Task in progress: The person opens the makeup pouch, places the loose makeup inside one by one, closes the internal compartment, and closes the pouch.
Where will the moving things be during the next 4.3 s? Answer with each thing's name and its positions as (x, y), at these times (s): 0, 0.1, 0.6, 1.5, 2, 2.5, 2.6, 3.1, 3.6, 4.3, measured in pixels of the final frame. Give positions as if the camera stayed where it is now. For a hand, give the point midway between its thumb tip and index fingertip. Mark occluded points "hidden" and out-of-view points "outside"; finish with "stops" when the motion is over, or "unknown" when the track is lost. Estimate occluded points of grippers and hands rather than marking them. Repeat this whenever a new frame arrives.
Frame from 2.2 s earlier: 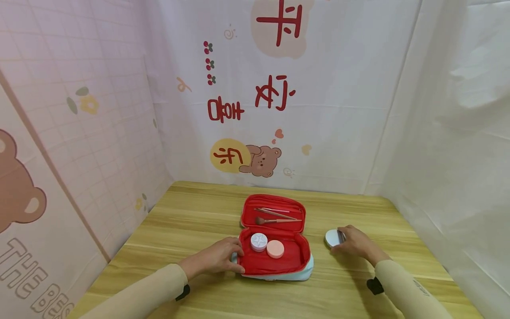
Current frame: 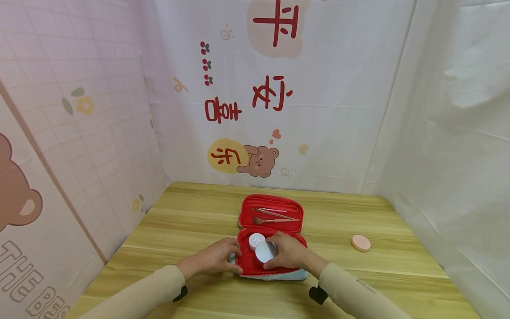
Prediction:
large round white compact: (265, 252) (264, 253) (257, 257) stops
right hand: (265, 256) (263, 257) (256, 262) (252, 260) (255, 259) (260, 257) (262, 256) (279, 247) (306, 238) (354, 234)

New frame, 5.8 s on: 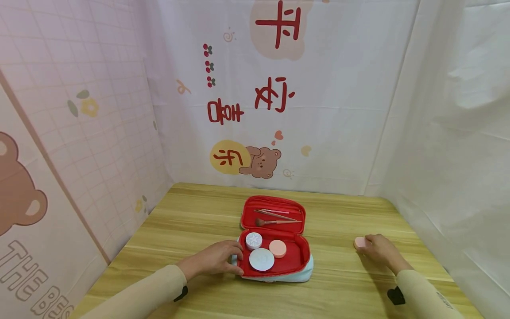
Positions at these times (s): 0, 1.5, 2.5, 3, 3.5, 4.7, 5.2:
round pink powder puff: (363, 243) (323, 234) (296, 247) (294, 255) (289, 261) stops
left hand: (243, 271) (243, 271) (243, 271) (243, 271) (243, 271) (244, 233) (245, 210)
right hand: (364, 245) (321, 237) (295, 249) (291, 258) (288, 262) (309, 228) (309, 220)

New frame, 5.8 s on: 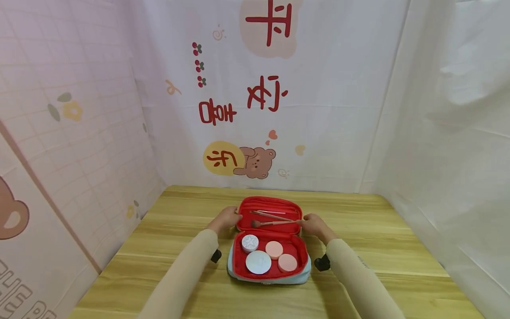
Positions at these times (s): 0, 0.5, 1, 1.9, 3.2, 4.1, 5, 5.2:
left hand: (242, 215) (244, 216) (243, 202) (243, 202) (266, 204) (294, 215) stops
right hand: (301, 225) (301, 217) (302, 207) (302, 207) (302, 208) (298, 202) stops

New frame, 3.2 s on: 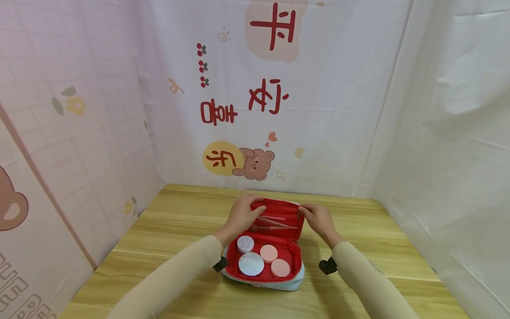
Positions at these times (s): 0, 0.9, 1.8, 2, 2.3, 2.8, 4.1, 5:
left hand: (265, 204) (292, 216) (295, 214) (295, 214) (295, 214) (293, 213) (259, 213) (233, 209)

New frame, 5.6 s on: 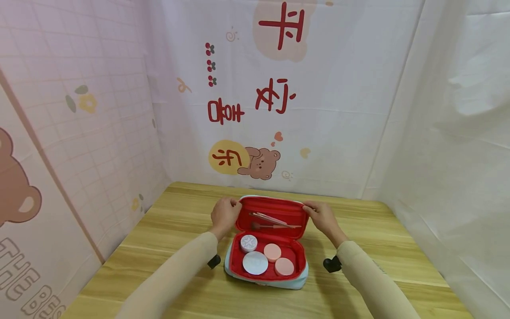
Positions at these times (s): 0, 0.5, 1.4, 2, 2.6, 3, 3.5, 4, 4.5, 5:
light blue makeup pouch with red lining: (268, 245) (268, 245) (268, 249) (267, 251) (268, 254) stops
left hand: (238, 205) (241, 203) (241, 213) (239, 219) (238, 235) (235, 242) (236, 250) (238, 249) (258, 249) (258, 250)
right hand: (304, 207) (304, 211) (305, 223) (302, 228) (301, 242) (300, 251) (300, 259) (299, 262) (299, 262) (300, 256)

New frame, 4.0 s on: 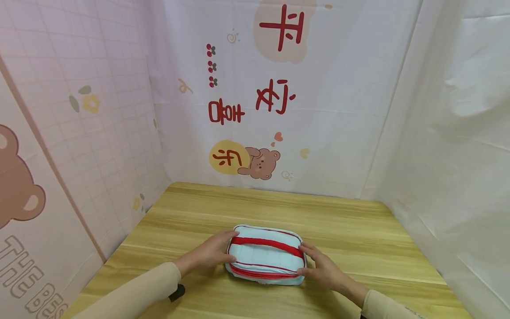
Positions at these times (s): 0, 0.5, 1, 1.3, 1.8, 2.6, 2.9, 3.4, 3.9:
left hand: (239, 248) (259, 247) (258, 248) (255, 245) stops
right hand: (299, 260) (299, 260) (300, 254) (304, 242) (306, 234) (298, 233) (295, 235) (297, 239) (299, 240)

